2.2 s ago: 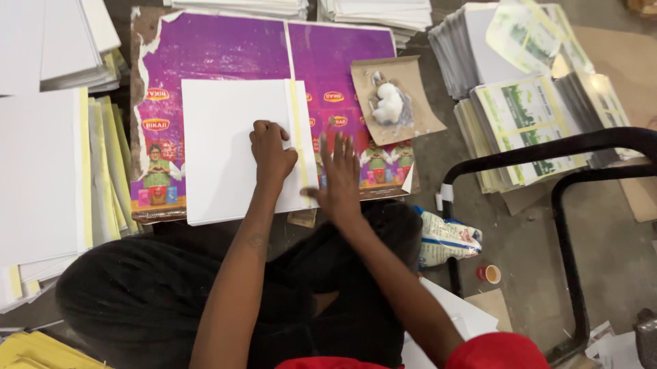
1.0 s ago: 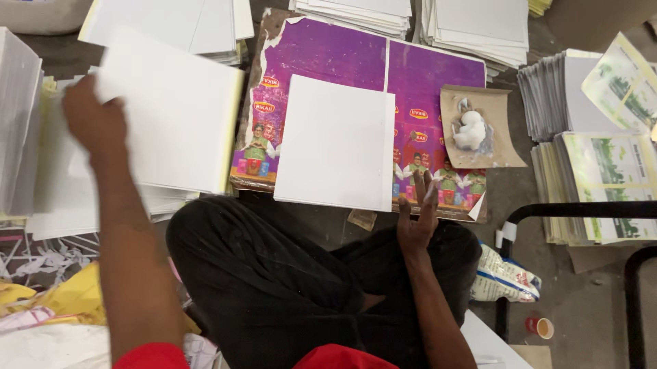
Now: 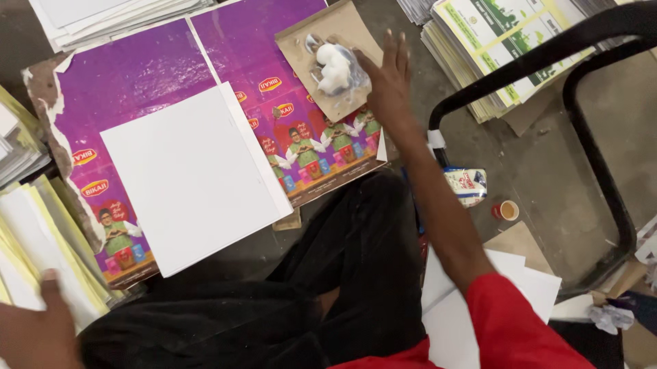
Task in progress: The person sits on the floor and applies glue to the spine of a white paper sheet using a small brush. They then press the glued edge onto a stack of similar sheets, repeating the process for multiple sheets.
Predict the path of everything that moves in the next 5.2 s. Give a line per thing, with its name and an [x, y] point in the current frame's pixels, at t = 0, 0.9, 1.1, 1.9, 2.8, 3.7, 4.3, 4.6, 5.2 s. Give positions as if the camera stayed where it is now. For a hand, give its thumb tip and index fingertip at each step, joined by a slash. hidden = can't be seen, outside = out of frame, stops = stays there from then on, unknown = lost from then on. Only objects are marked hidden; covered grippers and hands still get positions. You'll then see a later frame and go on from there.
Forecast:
left hand: [59, 279]/[2, 307] [221, 158]/[219, 145] [223, 160]/[221, 145] [223, 164]/[221, 147] [249, 160]/[237, 163] [245, 165]/[220, 153] [245, 162]/[227, 150] [245, 162]/[229, 152] [191, 180]/[134, 182]
right hand: [372, 88]/[355, 53] [284, 127]/[263, 100] [261, 95]/[233, 77] [307, 194]/[267, 196] [317, 198]/[298, 176] [237, 132]/[242, 58] [246, 147]/[243, 85] [264, 213]/[265, 158] [275, 239]/[293, 192]

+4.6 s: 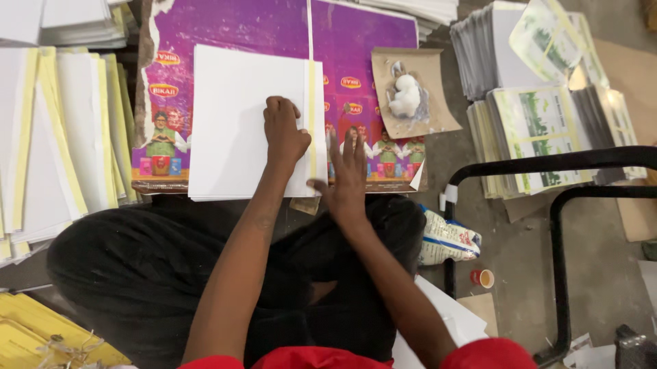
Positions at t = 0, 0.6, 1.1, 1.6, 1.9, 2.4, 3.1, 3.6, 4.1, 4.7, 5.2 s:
white paper envelope with yellow strip: [255, 123] [257, 131] [182, 125] [96, 141] [68, 139] stops
white paper envelope with yellow strip: hidden hidden [351, 162] [351, 162] [351, 162] [265, 65] [291, 161] [306, 168] [284, 141] [283, 137] [319, 134]
left hand: [303, 133]/[295, 118] [247, 129]/[199, 109] [189, 117]/[163, 92] [189, 118]/[180, 93] [282, 127]/[288, 115] [294, 130]/[295, 118] [298, 131]/[296, 122] [320, 145]/[290, 127] [302, 142]/[293, 146] [330, 139]/[296, 133] [311, 140]/[301, 143]
right hand: [308, 181]/[336, 132] [316, 205]/[356, 168] [332, 194]/[358, 168] [341, 184]/[363, 159] [340, 134]/[341, 104] [321, 89]/[314, 73] [338, 229]/[322, 206] [356, 198]/[356, 168] [355, 185]/[366, 152] [362, 168]/[380, 139] [366, 170]/[388, 139]

